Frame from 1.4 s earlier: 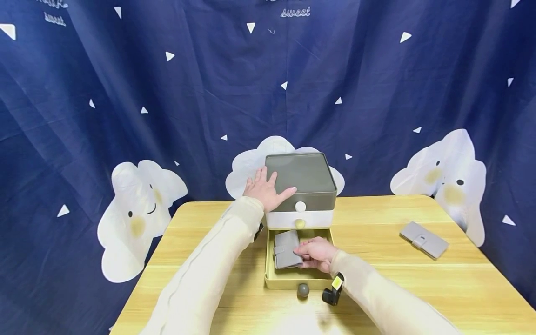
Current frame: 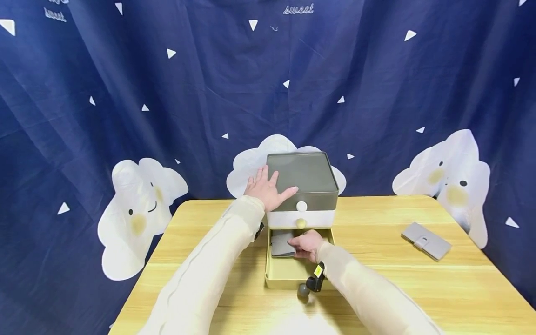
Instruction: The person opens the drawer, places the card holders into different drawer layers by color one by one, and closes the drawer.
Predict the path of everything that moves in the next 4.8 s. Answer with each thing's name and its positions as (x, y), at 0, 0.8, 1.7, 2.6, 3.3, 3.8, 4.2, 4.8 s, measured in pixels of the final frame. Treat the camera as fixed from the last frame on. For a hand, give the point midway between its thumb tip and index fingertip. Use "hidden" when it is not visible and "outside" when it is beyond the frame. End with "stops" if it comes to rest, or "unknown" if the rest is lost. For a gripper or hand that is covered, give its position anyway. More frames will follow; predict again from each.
right hand: (287, 244) (289, 242) (298, 240) (345, 228) (383, 223) (405, 224) (429, 225) (438, 229)

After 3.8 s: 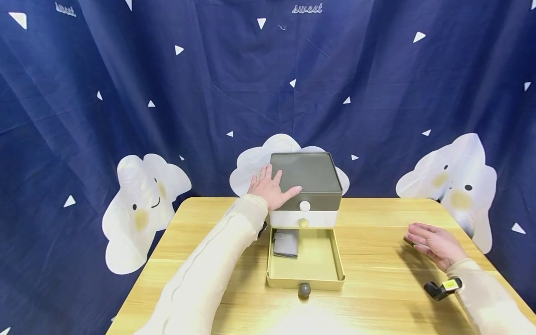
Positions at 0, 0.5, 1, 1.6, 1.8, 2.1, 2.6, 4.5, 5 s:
gray card holder with metal snap: (430, 244) (430, 244) (427, 244) (427, 244) (426, 243) (422, 243) (420, 243) (419, 248) (416, 248)
right hand: (409, 227) (433, 228) (442, 232) (437, 241) (435, 241) (430, 241) (430, 244) (428, 247) (423, 251)

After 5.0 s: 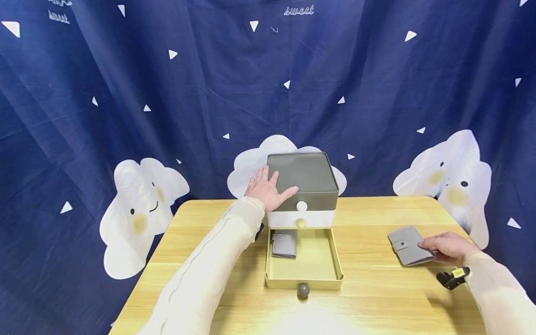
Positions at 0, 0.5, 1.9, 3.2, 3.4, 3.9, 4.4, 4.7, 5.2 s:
gray card holder with metal snap: (411, 246) (403, 239) (375, 231) (340, 246) (334, 248) (323, 247) (316, 252) (313, 254) (310, 255)
right hand: (420, 249) (412, 243) (386, 233) (349, 247) (342, 247) (329, 247) (321, 250) stops

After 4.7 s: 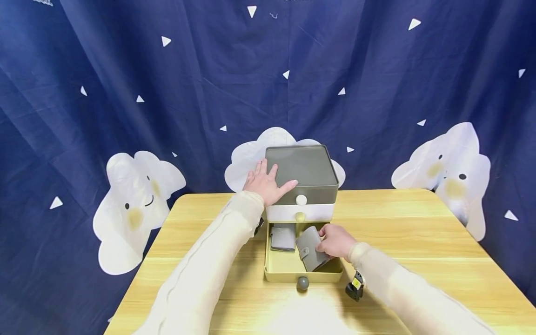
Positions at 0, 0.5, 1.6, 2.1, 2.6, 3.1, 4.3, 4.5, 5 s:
right hand: (318, 246) (320, 249) (317, 244) (314, 235) (320, 238) (315, 244) (301, 292) stops

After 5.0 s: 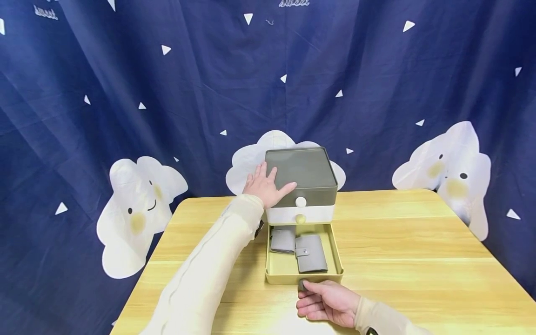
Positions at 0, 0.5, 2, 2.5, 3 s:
yellow drawer with dark knob: (303, 256) (304, 256) (301, 243) (301, 238) (301, 233)
right hand: (300, 293) (300, 291) (296, 262) (296, 253) (297, 244)

